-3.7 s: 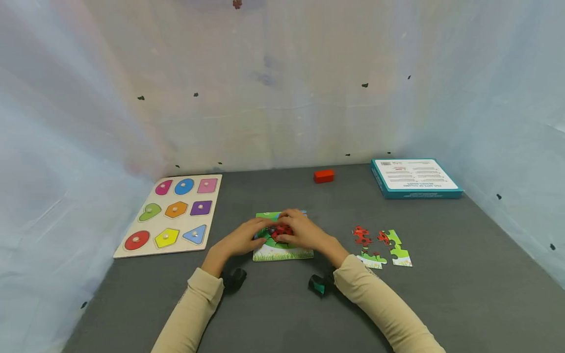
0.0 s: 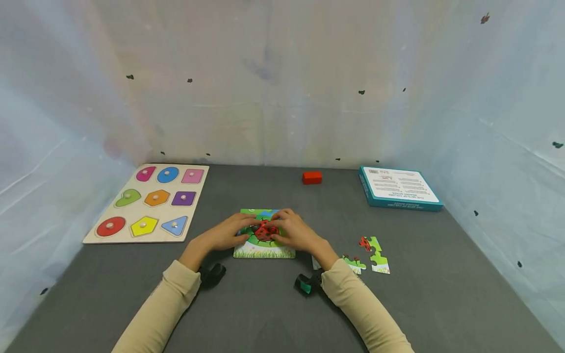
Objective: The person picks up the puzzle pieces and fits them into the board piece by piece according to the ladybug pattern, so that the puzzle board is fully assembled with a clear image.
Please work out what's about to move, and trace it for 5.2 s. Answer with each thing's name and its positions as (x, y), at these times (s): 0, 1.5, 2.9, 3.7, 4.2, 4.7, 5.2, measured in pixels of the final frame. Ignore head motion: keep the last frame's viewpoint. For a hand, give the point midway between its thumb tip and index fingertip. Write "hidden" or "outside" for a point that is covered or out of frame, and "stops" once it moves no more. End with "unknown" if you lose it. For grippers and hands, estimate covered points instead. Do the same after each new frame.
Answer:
red and green puzzle piece: (369, 243) (369, 243) (369, 243) (369, 246) (367, 244) (363, 236) (326, 224)
right hand: (265, 233) (263, 235) (355, 229) (371, 246) (371, 246) (365, 240) (331, 229)

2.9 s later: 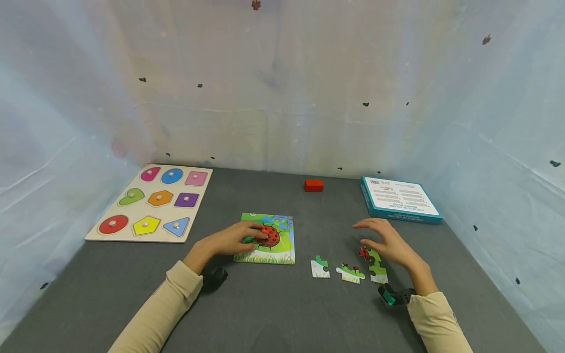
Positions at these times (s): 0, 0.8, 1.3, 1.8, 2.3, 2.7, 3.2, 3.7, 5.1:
red and green puzzle piece: (369, 254) (369, 254) (367, 252) (363, 244) (328, 230) (294, 232) (281, 238) stops
right hand: (355, 237) (371, 254) (370, 255) (365, 248) (331, 236) (297, 236) (282, 241) (281, 242) (280, 249)

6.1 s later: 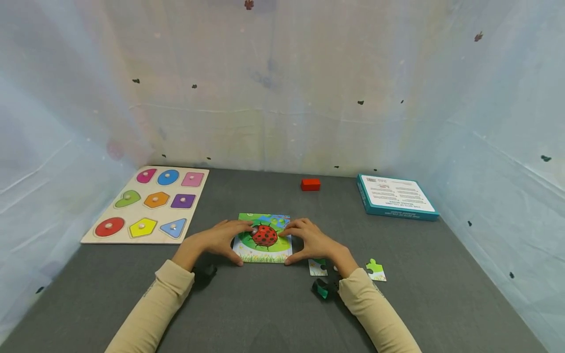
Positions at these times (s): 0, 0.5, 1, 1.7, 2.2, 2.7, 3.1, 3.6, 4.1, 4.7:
white and dark green corner puzzle piece: (317, 267) (317, 267) (317, 266) (305, 259) (259, 248) (249, 247) stops
right hand: (280, 250) (304, 247) (314, 270) (301, 263) (257, 252) (244, 252) stops

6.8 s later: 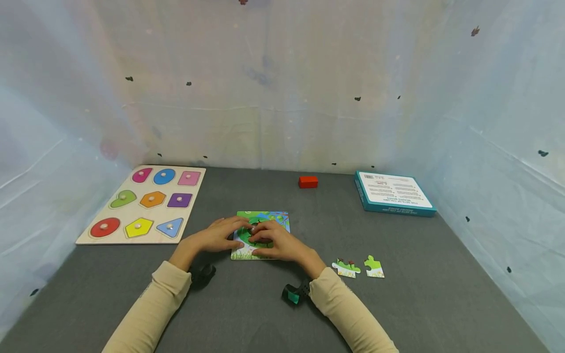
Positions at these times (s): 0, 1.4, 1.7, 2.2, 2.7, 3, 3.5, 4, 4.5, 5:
wide green and white edge puzzle piece: (346, 269) (346, 269) (346, 269) (346, 269) (347, 267) (346, 265) (326, 253) (277, 246) (263, 248) (261, 249)
right hand: (247, 250) (252, 248) (281, 245) (330, 257) (340, 269) (341, 268) (321, 255) (274, 248) (259, 250) (258, 249)

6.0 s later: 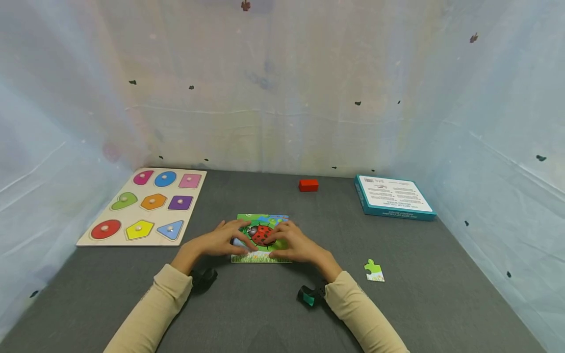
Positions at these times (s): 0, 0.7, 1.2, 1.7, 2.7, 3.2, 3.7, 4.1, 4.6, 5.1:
light green and white corner puzzle piece: (374, 272) (374, 272) (374, 272) (374, 272) (359, 262) (306, 247) (282, 249) stops
left hand: (247, 254) (246, 258) (246, 258) (246, 258) (246, 257) (246, 258) (246, 258) (253, 258) (264, 263) (265, 262)
right hand: (263, 252) (273, 250) (325, 248) (364, 262) (354, 264) (301, 250) (276, 253) stops

